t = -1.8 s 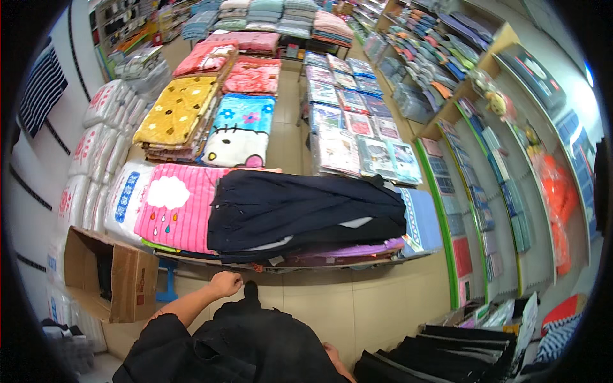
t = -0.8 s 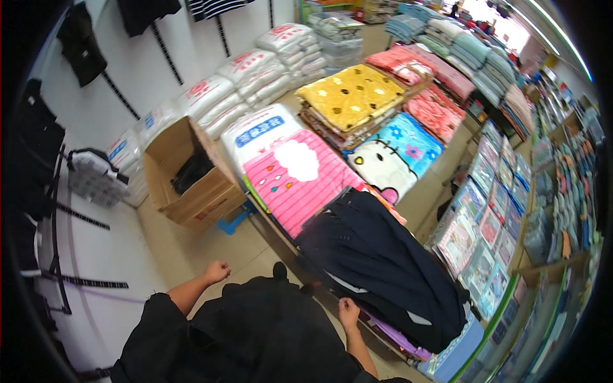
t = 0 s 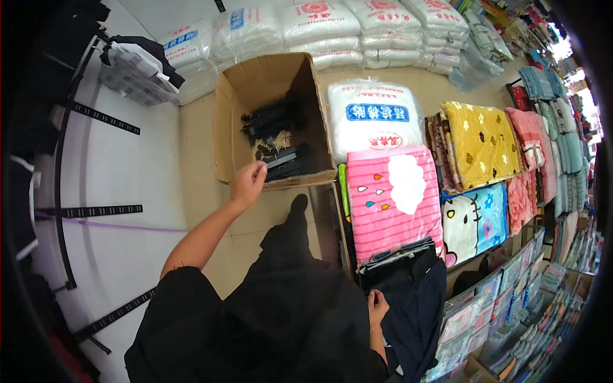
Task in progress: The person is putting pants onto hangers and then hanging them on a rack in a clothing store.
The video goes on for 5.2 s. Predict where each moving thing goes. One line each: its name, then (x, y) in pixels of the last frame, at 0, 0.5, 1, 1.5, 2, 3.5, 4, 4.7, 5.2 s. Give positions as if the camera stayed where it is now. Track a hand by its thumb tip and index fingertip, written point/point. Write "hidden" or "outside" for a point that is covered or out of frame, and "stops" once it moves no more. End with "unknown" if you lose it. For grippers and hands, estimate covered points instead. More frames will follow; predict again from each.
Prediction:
black clip hanger: hidden hidden hidden (276, 157) (269, 151) (407, 354) (431, 348) (420, 357) (416, 345)
left hand: (264, 171)/(264, 169) (262, 172)/(262, 171) (266, 176)/(266, 166) (276, 168)/(271, 163) (277, 139)/(274, 141) (391, 330)/(406, 329) (413, 326)/(435, 311) (417, 366)/(431, 363) (414, 358)/(429, 351)
right hand: (373, 292)/(374, 290) (361, 281)/(360, 284) (353, 273)/(350, 277) (346, 276)/(343, 279) (345, 293)/(341, 294) (411, 365)/(415, 357) (434, 349)/(436, 344) (414, 348)/(429, 348) (409, 339)/(423, 339)

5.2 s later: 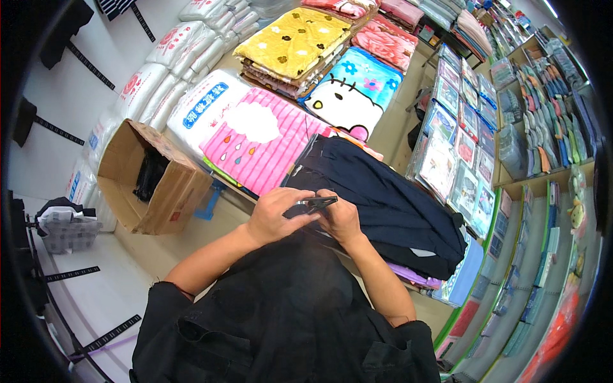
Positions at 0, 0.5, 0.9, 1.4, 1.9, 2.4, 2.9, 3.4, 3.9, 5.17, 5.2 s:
black clip hanger: (307, 205) (245, 180) (227, 191) (239, 183) (310, 177) (351, 191) (352, 196) (344, 191) (346, 192) (301, 167) (300, 167)
navy blue pants: (381, 203) (381, 203) (354, 212) (355, 202) (390, 211) (401, 217) (401, 217) (398, 217) (393, 220) (370, 202) (368, 201)
left hand: (314, 217)/(312, 195) (250, 188)/(246, 173) (229, 200)/(227, 184) (241, 192)/(237, 175) (306, 187)/(307, 170) (341, 197)/(346, 186) (344, 199)/(347, 190) (331, 176)/(333, 163) (298, 188)/(298, 171) (290, 184)/(283, 195) (290, 183)/(284, 195)
right hand: (314, 211)/(319, 196) (317, 170)/(316, 164) (337, 147)/(335, 139) (345, 150)/(344, 141) (364, 190)/(363, 176) (373, 204)/(376, 197) (365, 205)/(368, 194) (358, 200)/(364, 189) (375, 206)/(380, 195) (310, 217)/(314, 213) (306, 220)/(310, 214)

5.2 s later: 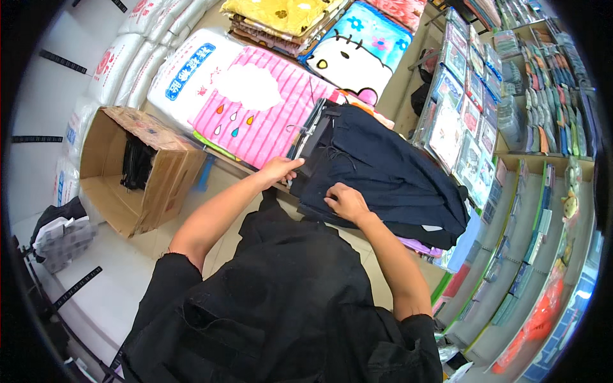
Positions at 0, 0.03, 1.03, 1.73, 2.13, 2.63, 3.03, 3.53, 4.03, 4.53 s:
black clip hanger: (314, 141) (313, 140) (322, 133) (328, 134) (330, 137) (374, 156) (411, 182) (418, 222) (424, 268) (411, 344)
navy blue pants: (383, 172) (381, 171) (390, 166) (394, 167) (396, 168) (417, 183) (439, 201) (446, 215) (449, 235) (438, 308)
left hand: (303, 161)/(294, 172) (303, 160)/(295, 173) (321, 148)/(299, 161) (330, 159)/(312, 175) (336, 162)/(317, 179) (329, 163)/(327, 154) (384, 157)/(403, 137) (405, 207)/(409, 196) (429, 244)/(444, 246) (429, 330)/(438, 327)
right hand: (328, 199)/(331, 193) (323, 201)/(327, 194) (328, 192)/(335, 185) (335, 189)/(338, 181) (335, 187)/(343, 172) (382, 199)/(389, 192) (416, 229)/(416, 218) (425, 250)/(424, 241) (417, 280)/(424, 271) (401, 372)/(405, 366)

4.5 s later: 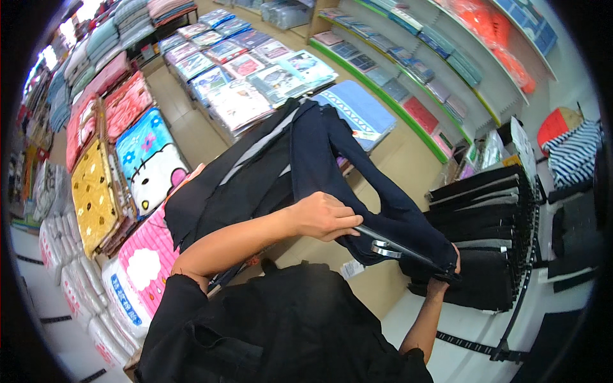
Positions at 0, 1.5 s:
black clip hanger: (395, 246) (480, 272)
navy blue pants: (359, 196) (467, 276)
left hand: (355, 234)/(356, 221) (464, 266)/(466, 258)
right hand: (450, 255)/(448, 244) (476, 275)/(473, 265)

